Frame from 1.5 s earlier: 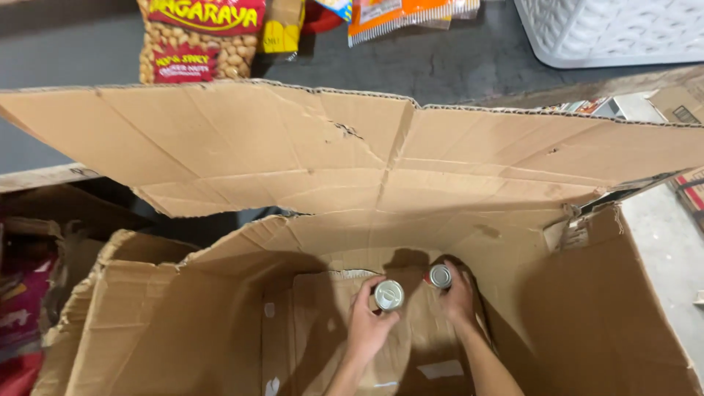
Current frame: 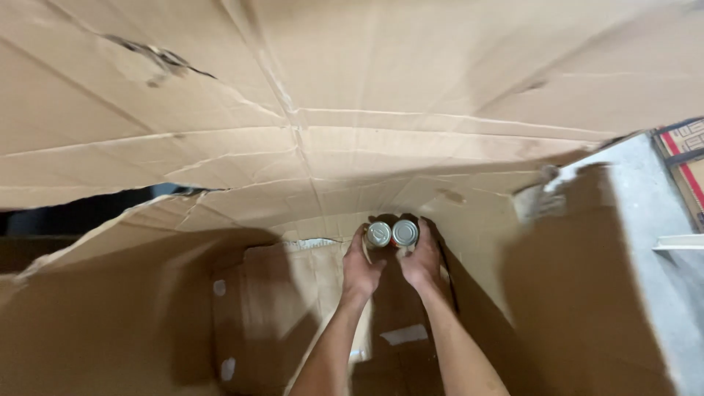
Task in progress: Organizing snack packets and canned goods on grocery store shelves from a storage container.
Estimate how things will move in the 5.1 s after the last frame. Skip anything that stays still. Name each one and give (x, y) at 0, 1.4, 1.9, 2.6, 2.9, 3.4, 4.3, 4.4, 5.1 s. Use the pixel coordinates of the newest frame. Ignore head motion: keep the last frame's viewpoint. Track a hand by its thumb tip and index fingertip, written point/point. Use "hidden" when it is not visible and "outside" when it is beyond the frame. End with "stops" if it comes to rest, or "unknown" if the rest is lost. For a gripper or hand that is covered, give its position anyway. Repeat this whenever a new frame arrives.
small can with silver pull-tab lid: (378, 235) hidden outside stops
small red can with silver lid: (405, 234) hidden outside stops

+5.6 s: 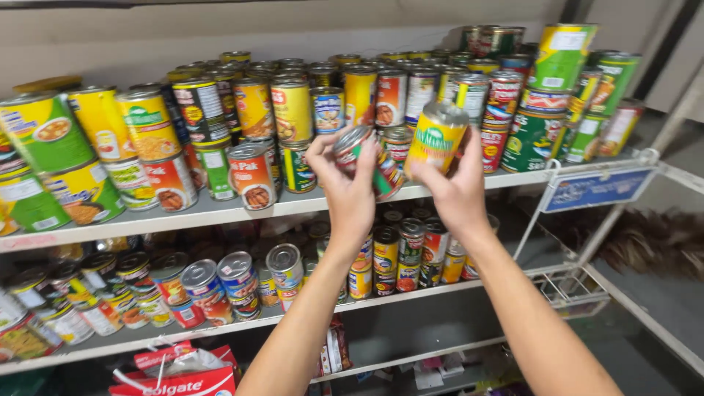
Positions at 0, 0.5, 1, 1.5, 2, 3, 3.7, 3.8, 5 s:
red Young's Town sardine can: (368, 163) (457, 265) outside outside outside hidden hidden hidden hidden
yellow San Marino tuna can: (436, 142) (535, 276) outside outside hidden hidden hidden hidden hidden
left hand: (371, 148)/(339, 134) (435, 229)/(443, 219) (576, 343)/(602, 339) outside outside unknown
right hand: (415, 161)/(448, 121) (523, 267)/(526, 238) outside outside unknown

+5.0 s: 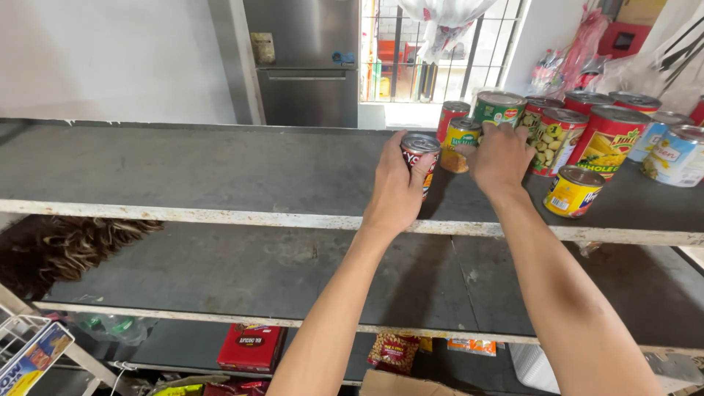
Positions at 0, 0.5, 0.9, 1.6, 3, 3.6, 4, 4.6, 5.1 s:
red Young's Town sardine can: (419, 163) (421, 162) (433, 166) (446, 157) (447, 168) (447, 168) hidden hidden hidden
yellow San Marino tuna can: (460, 145) (441, 151) (441, 151) (441, 151) (441, 151) (441, 151) (441, 151) hidden hidden
left hand: (428, 155)/(403, 131) (430, 154)/(407, 131) (426, 155)/(415, 133) (416, 168)/(425, 141) (411, 167)/(412, 145) (262, 381)/(289, 320) outside unknown
right hand: (458, 152)/(483, 133) (435, 195)/(439, 145) (423, 197)/(453, 147) (437, 177)/(458, 150) (475, 182)/(467, 154) (412, 331)/(354, 304) outside unknown

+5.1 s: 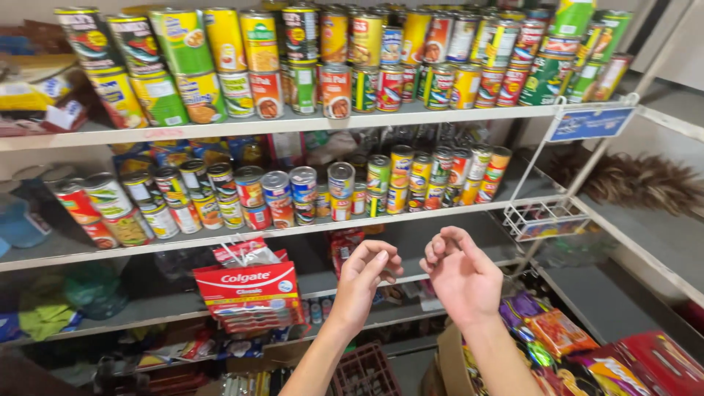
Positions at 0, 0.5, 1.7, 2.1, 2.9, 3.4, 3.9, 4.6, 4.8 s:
green Young's Town sardine can: (439, 87) (439, 87) (439, 87) (439, 82) (440, 118) (478, 191) (633, 250) outside outside
yellow Wow Ulam lechon paksiw can: (465, 87) (465, 87) (465, 87) (461, 84) (482, 125) (532, 207) outside outside outside
left hand: (383, 253)/(392, 252) (349, 212)/(353, 210) (436, 101)/(424, 71) (433, 105)/(421, 74) (426, 118)/(431, 108) (482, 175)/(480, 170) (649, 234)/(626, 219) outside outside
right hand: (470, 240)/(448, 234) (450, 187)/(436, 186) (445, 109)/(464, 84) (440, 107)/(464, 89) (488, 129)/(487, 110) (555, 195)/(531, 172) outside outside outside

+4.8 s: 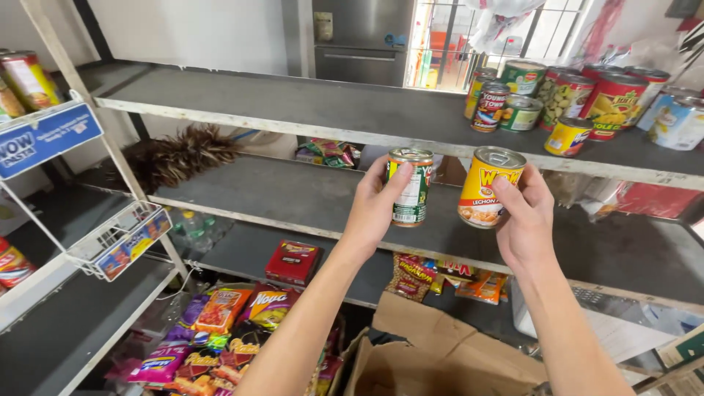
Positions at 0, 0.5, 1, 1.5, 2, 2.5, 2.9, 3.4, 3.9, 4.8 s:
green Young's Town sardine can: (408, 188) (427, 157) (425, 147) (434, 131) (463, 97) (473, 102) (471, 106) (468, 107) (462, 106) (475, 113)
yellow Wow Ulam lechon paksiw can: (489, 187) (515, 130) (490, 108) (476, 99) (472, 84) (467, 63) (467, 63) (467, 63) (467, 63) hidden
left hand: (404, 168)/(410, 159) (422, 140)/(425, 132) (420, 128)/(424, 122) (431, 114)/(437, 110) (466, 91)/(459, 71) (476, 101)/(469, 76) (478, 101)/(467, 78) (478, 106)/(462, 82) (472, 114)/(451, 82) (289, 315)/(294, 277)
right hand: (498, 182)/(501, 163) (518, 131)/(520, 110) (493, 107)/(500, 89) (483, 106)/(495, 87) (490, 106)/(492, 96) (474, 124)/(486, 93) (473, 125)/(484, 100) (469, 124)/(499, 82) (466, 134)/(492, 97) (361, 296)/(354, 271)

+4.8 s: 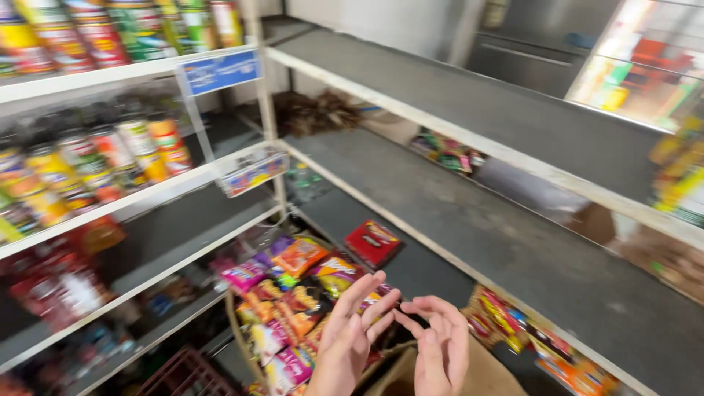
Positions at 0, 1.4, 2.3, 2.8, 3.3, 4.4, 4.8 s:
orange Uni-Pak squid can: hidden outside outside outside outside outside (27, 158)
yellow 555 can: hidden outside outside outside outside outside (76, 130)
left hand: (354, 317)/(370, 278) outside outside outside outside outside outside
right hand: (429, 331)/(431, 300) outside (71, 272)/(51, 271) outside outside outside (18, 110)/(60, 94)

